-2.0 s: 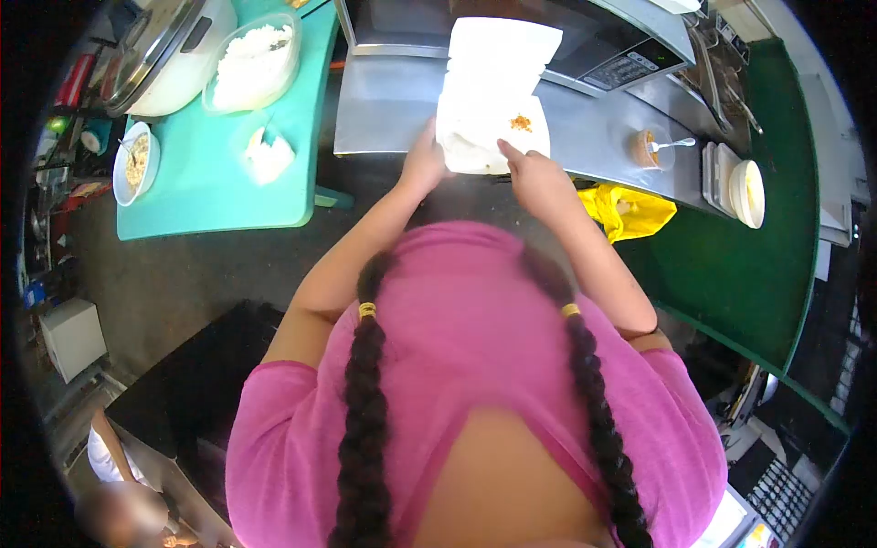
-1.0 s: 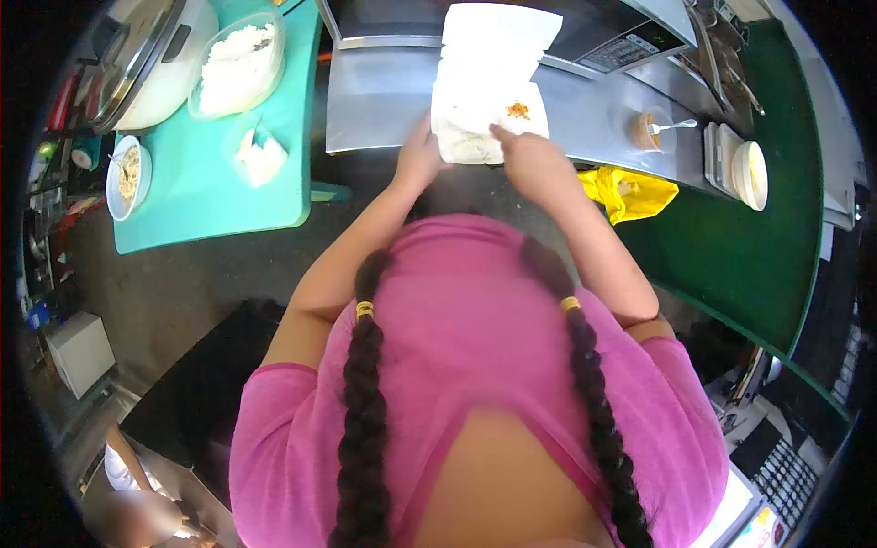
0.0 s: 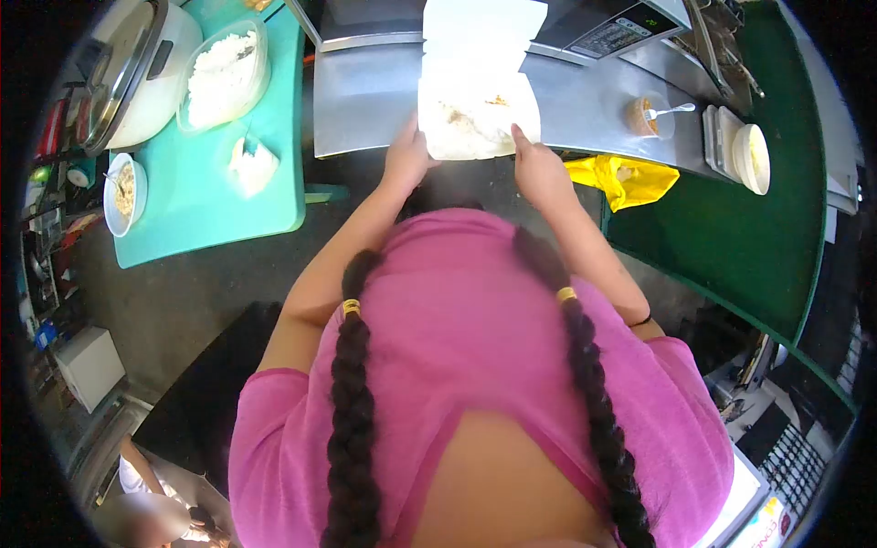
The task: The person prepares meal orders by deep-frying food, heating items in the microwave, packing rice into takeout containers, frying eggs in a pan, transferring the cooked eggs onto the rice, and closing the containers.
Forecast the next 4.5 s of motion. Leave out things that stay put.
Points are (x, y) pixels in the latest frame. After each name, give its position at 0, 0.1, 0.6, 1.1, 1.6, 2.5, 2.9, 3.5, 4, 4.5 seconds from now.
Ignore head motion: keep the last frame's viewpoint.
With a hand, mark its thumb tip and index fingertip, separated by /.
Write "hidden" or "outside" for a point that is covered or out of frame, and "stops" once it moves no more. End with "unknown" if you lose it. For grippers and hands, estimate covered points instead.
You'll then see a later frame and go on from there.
white rice paddle with green handle: (504, 126) (507, 123) (510, 111) (511, 136) (508, 139) (488, 145) (474, 146) (460, 91) (483, 92) (515, 104)
left hand: (423, 128)/(423, 103) (422, 126)/(423, 100) (422, 125)/(425, 101) (422, 126)/(425, 105) (423, 124)/(427, 103) (425, 124)/(431, 118) stops
right hand: (527, 155)/(521, 126) (536, 146)/(527, 120) (534, 129)/(524, 107) (536, 161)/(528, 135) (538, 164)/(527, 142) (518, 155)/(504, 144) (511, 152)/(492, 140) (500, 92)/(473, 83) (508, 102)/(498, 94) (537, 128)/(525, 109)

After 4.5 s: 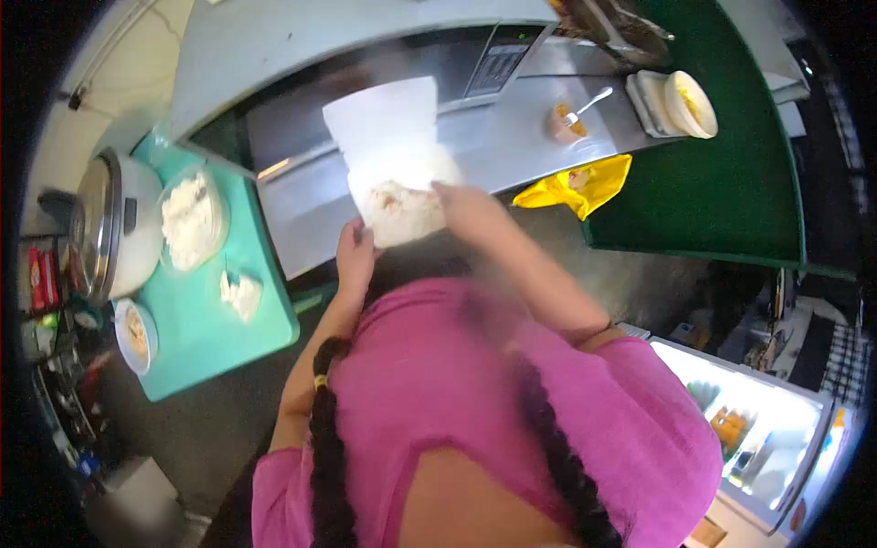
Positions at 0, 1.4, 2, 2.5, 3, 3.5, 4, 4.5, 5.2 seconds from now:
white rice paddle with green handle: (425, 181) (427, 195) (378, 181) (238, 315) (236, 370) (242, 347) (259, 306) (238, 295) (234, 297)
metal spoon: (226, 267) (226, 267) (226, 267) (226, 267) (225, 273) (229, 268) (262, 249) (447, 185) (440, 178)
fried egg: (229, 289) (229, 289) (229, 289) (229, 289) (224, 285) (224, 284) (244, 269) (408, 191) (405, 196)
left hand: (368, 226)/(365, 216) (361, 228)/(357, 201) (274, 289)/(277, 277) (210, 335)/(219, 326) (212, 379)/(220, 372) (218, 359)/(229, 358) (232, 310)/(236, 320) (231, 307)/(231, 319) (262, 307)/(259, 308)
right hand: (450, 196)/(437, 181) (441, 206)/(429, 193) (364, 223)/(359, 212) (217, 298)/(226, 288) (218, 260)/(222, 263) (228, 253)/(227, 257) (262, 233)/(257, 235) (476, 180)/(467, 175) (471, 164)/(463, 164)

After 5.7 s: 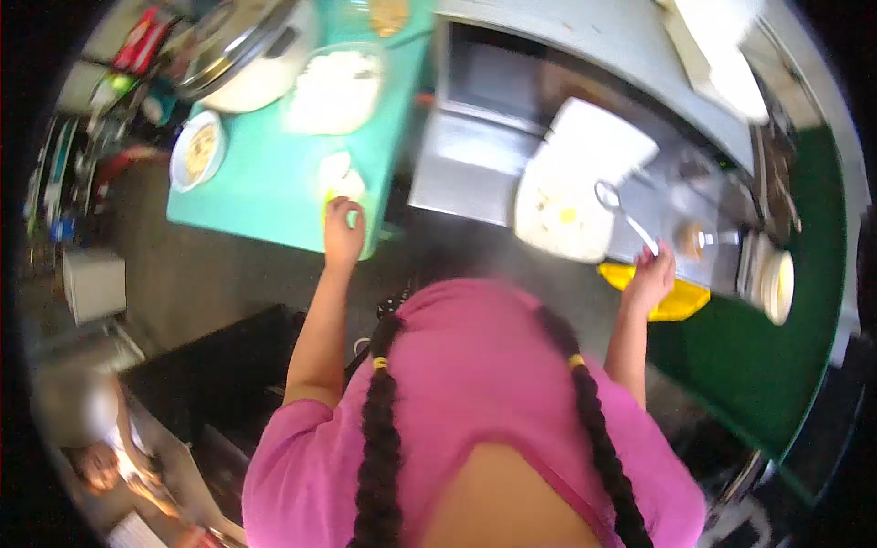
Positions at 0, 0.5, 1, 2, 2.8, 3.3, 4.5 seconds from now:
white paper takeout box: (575, 185) (575, 185) (575, 185) (574, 189) (573, 186) (573, 187) (589, 222)
metal spoon: (625, 215) (372, 172) (345, 173) stops
left hand: (359, 210)/(356, 206) (348, 270)/(351, 263) (329, 231)/(335, 229) (542, 176)/(540, 157) (526, 198)/(526, 175) (533, 199)/(533, 172) (569, 226)/(597, 195)
right hand: (661, 244)/(656, 235) (389, 162)/(384, 158) (376, 196)/(376, 187) (611, 198)/(610, 185) (600, 230)/(600, 222) (601, 216)/(601, 212) (620, 242)/(620, 206)

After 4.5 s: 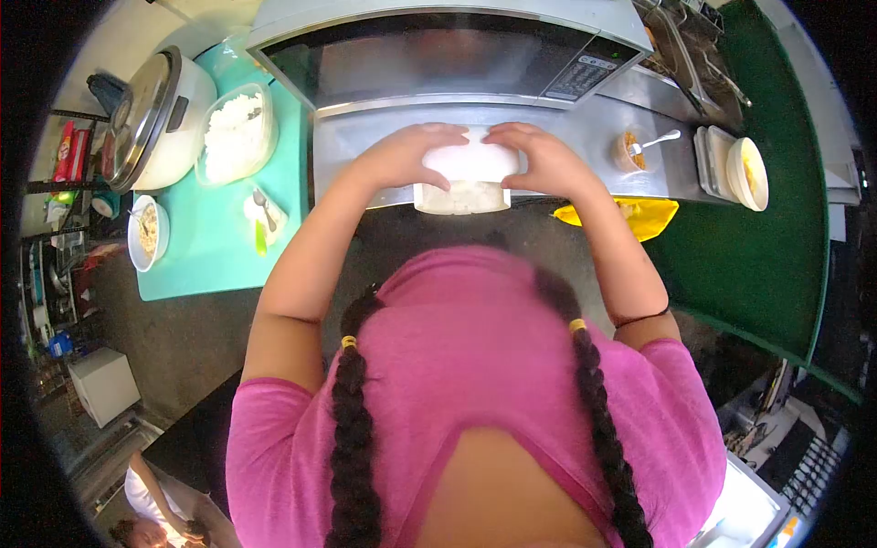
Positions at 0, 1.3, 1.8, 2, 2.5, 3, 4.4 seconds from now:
left hand: (444, 182)/(465, 139) (437, 193)/(462, 157) (442, 199)/(465, 168) (447, 201)/(465, 163) (457, 199)/(467, 146) (457, 193)/(464, 148) (457, 194)/(486, 174)
right hand: (508, 178)/(492, 141) (511, 186)/(506, 179) (512, 178)/(510, 174) (509, 183)/(513, 175) (469, 203)/(509, 188) (466, 197)/(510, 188) (472, 204)/(510, 188)

